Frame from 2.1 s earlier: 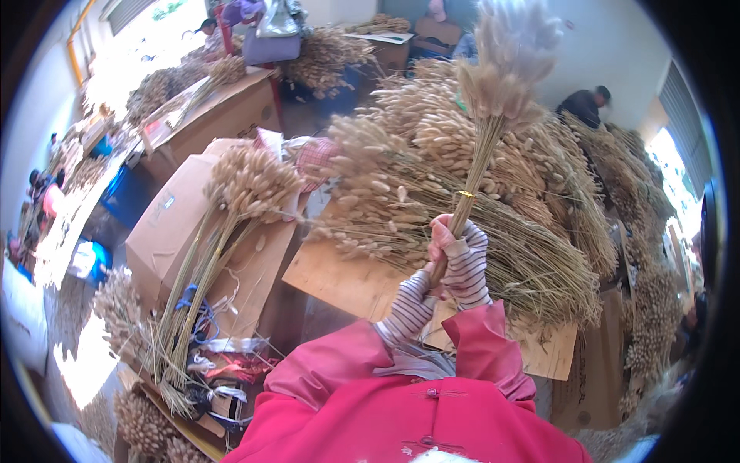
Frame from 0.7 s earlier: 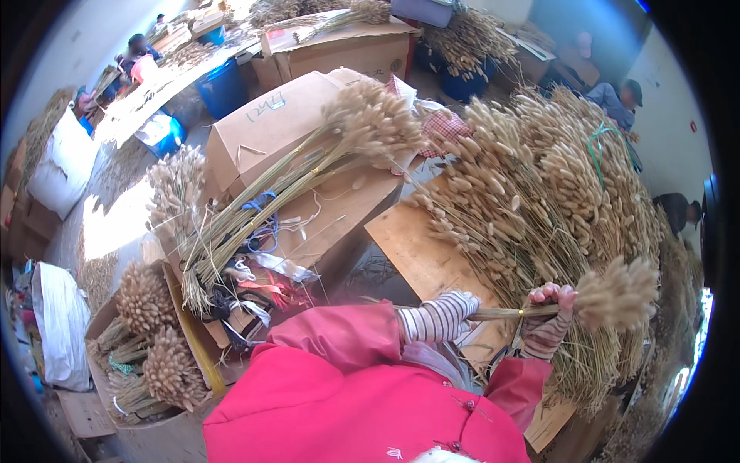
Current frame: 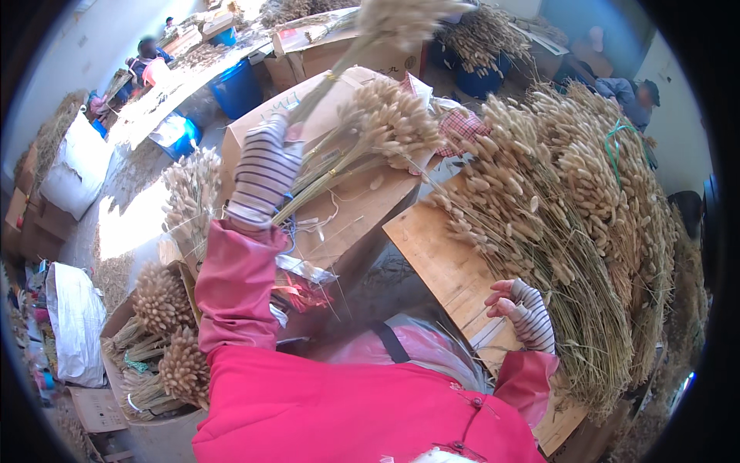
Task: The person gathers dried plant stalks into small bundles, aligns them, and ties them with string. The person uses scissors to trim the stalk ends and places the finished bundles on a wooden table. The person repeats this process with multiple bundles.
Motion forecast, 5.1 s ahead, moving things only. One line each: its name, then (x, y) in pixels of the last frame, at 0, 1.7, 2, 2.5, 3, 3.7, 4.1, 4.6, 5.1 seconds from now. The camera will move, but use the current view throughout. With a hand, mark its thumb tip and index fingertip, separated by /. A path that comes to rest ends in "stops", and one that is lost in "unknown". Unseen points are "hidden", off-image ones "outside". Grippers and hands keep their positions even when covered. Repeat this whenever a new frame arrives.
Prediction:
tied bundle of dried bunny tail grass: (341, 64) (331, 139) (364, 146) (357, 153) stops
black-handled scissors: hidden (543, 346) (543, 347) (550, 363) (542, 365) (540, 382) (545, 338) (579, 339) (579, 339)
left hand: (300, 133)/(293, 129) (275, 183)/(262, 175) (325, 174)/(324, 158) (474, 337)/(492, 316) (477, 339)/(495, 316) (474, 401)/(489, 395) (484, 351)/(491, 340) (486, 337)/(493, 330) (496, 337)/(502, 327)
right hand: (501, 303)/(495, 288) (519, 342)/(529, 343) (510, 363)/(529, 361) (503, 380)/(519, 375) (511, 389)/(525, 388) (510, 409)/(516, 410) (510, 360)/(523, 357) (592, 305)/(610, 292) (606, 308)/(622, 296)

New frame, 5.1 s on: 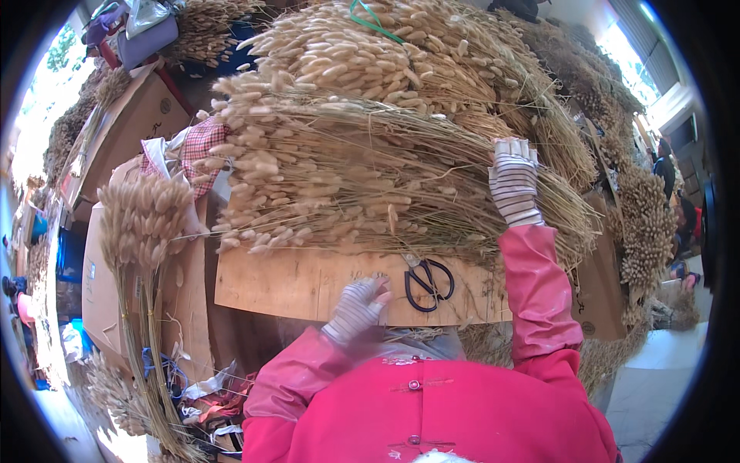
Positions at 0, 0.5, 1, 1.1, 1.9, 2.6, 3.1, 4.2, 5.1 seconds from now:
bunch of loose dried grass stalks: (399, 130) (412, 149) (418, 150) (413, 163) (413, 181) (386, 194) (377, 188) (376, 178) (390, 187)
left hand: (393, 296)/(391, 281) (477, 204)/(481, 191) (459, 225)/(459, 213) (461, 228)/(462, 214) (428, 251)/(424, 252) (447, 276)/(447, 273) (341, 227)/(346, 202) (330, 177)/(334, 152) (333, 180)/(328, 149)
right hand: (489, 165)/(497, 140) (496, 195)/(500, 193) (505, 205)/(509, 189) (493, 212)/(498, 191) (463, 240)/(474, 203) (460, 264)/(459, 236) (421, 254)/(420, 226) (342, 209)/(350, 202) (488, 267)/(496, 269)

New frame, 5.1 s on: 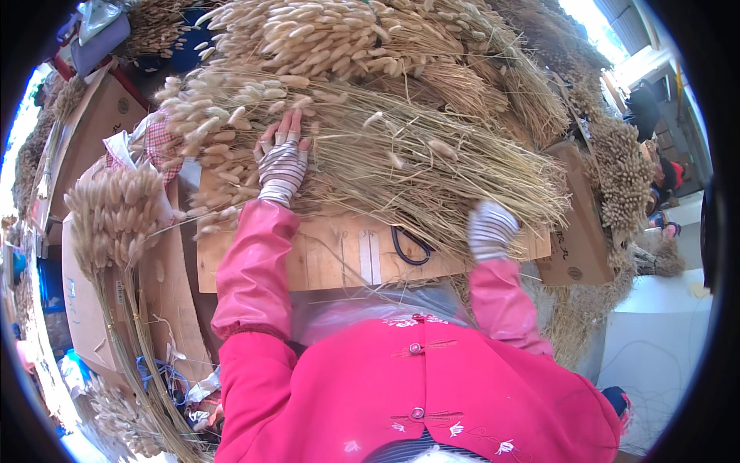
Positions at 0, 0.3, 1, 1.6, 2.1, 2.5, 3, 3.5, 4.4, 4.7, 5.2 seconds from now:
bunch of loose dried grass stalks: (364, 145) (378, 147) (378, 147) (378, 147) (378, 147) (378, 147) (374, 138) (383, 152) (343, 148) (348, 147) (358, 148)
left hand: (306, 144)/(297, 113) (303, 148)/(295, 113) (358, 213)/(358, 190) (211, 162)/(234, 164) (208, 103)/(224, 102) (306, 50)/(315, 53) (368, 120)/(369, 96) (364, 128)/(361, 98) (320, 184)/(306, 179) (323, 178)/(314, 169) (351, 166)/(334, 185)
right hand: (473, 215)/(481, 216) (575, 257)/(577, 262) (406, 187)/(401, 175) (444, 196)/(443, 187) (532, 181)/(533, 190) (529, 134)/(536, 125) (395, 139)/(400, 134) (574, 300)/(577, 307) (420, 184)/(422, 153) (427, 196)/(424, 166) (400, 164)/(388, 136)

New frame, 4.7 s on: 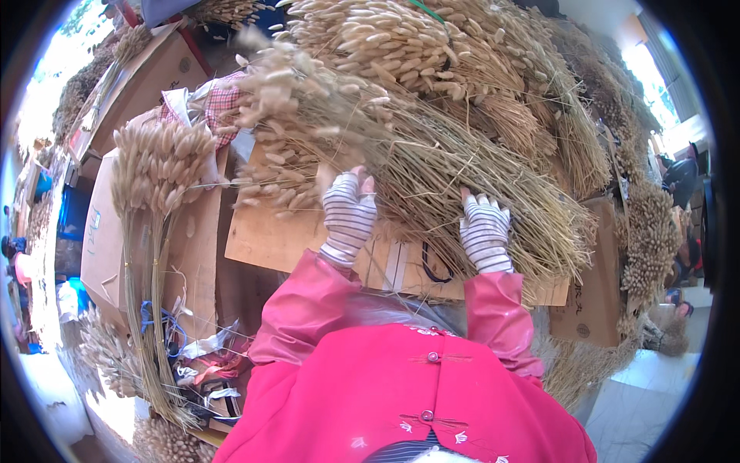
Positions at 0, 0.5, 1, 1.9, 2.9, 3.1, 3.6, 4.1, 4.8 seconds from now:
bunch of loose dried grass stalks: (399, 156) (410, 159) (416, 163) (416, 170) (403, 152) (400, 149) (418, 162) (410, 168) (405, 153)
left hand: (370, 179)/(364, 169) (401, 174)/(381, 188) (375, 179)/(360, 185) (404, 183)/(398, 200) (303, 150)/(303, 133) (366, 197)/(369, 178) (409, 233)/(408, 198) (381, 203)/(379, 199) (337, 175)/(335, 172)
right hand: (463, 220)/(467, 191) (446, 183)/(441, 154) (499, 185)/(508, 190) (562, 236)/(567, 235) (456, 201)/(466, 179) (486, 178)/(498, 166) (518, 167)/(533, 160) (514, 186)/(524, 175) (469, 200)/(475, 193)

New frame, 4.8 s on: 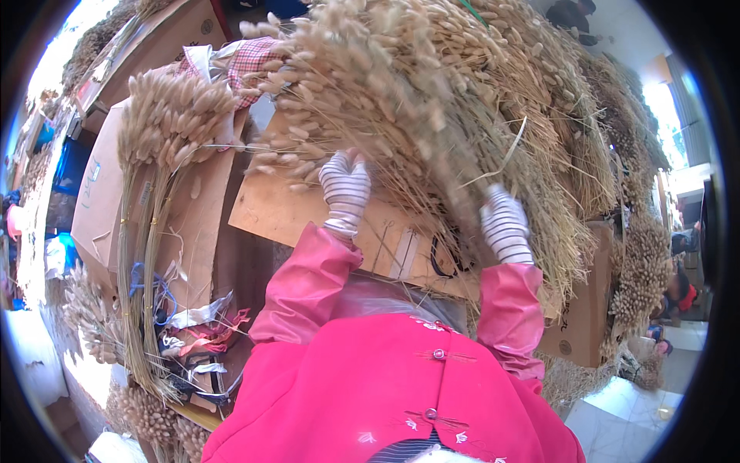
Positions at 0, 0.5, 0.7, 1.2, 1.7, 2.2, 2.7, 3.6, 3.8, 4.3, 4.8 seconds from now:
bunch of loose dried grass stalks: (428, 145) (423, 154) (420, 154) (416, 158) (431, 157) (420, 166) (421, 171) (416, 183) (412, 187) (399, 187) (397, 187)
left hand: (358, 155)/(356, 151) (384, 124)/(381, 133) (379, 124)/(377, 138) (366, 119)/(360, 143) (390, 140)/(394, 147) (417, 188)/(414, 198) (416, 197)/(412, 198) (390, 200)/(388, 206) (397, 202)/(401, 205) (408, 218)/(414, 214) (395, 199)/(396, 207)
right hand: (484, 201)/(491, 195) (475, 202)/(477, 204) (483, 205)/(487, 197) (455, 227)/(467, 205) (481, 198)/(476, 205) (491, 204)/(491, 204) (484, 226)/(491, 211) (515, 243)/(514, 227) (499, 224)/(502, 206) (434, 234)/(441, 228) (454, 226)/(451, 230)

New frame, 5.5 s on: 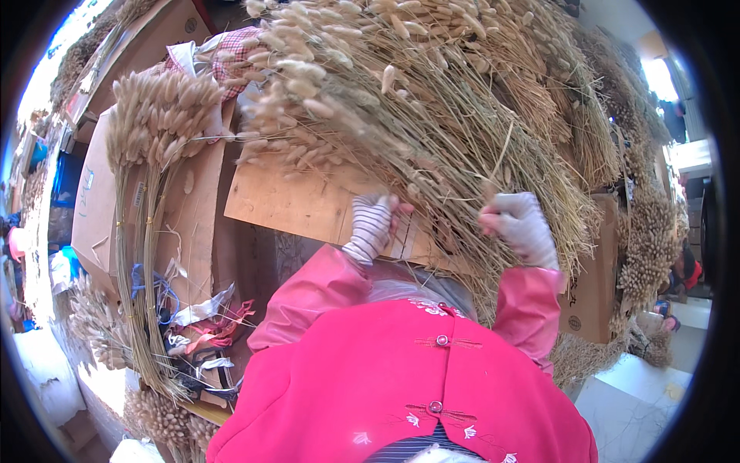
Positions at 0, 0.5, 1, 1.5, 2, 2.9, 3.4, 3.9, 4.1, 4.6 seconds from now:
bunch of loose dried grass stalks: (399, 162) (396, 157) (407, 149) (407, 140) (396, 144) (384, 124) (394, 111) (396, 118) (384, 125) (381, 127)
left hand: (393, 192)/(393, 202) (361, 185)/(363, 182) (432, 193)/(440, 168) (439, 180)/(421, 157) (405, 151)/(407, 155) (430, 150)/(435, 152) (431, 142)/(418, 128) (432, 139)/(435, 142) (419, 141)/(428, 157) (416, 151)/(419, 167)
right hand: (482, 219)/(479, 220) (448, 182)/(451, 173) (462, 176)/(469, 173) (482, 178)/(485, 177) (475, 209)/(479, 206) (442, 160)/(449, 163) (470, 157)/(480, 169) (453, 164)/(457, 170) (435, 180)/(441, 176) (425, 146)/(439, 136)

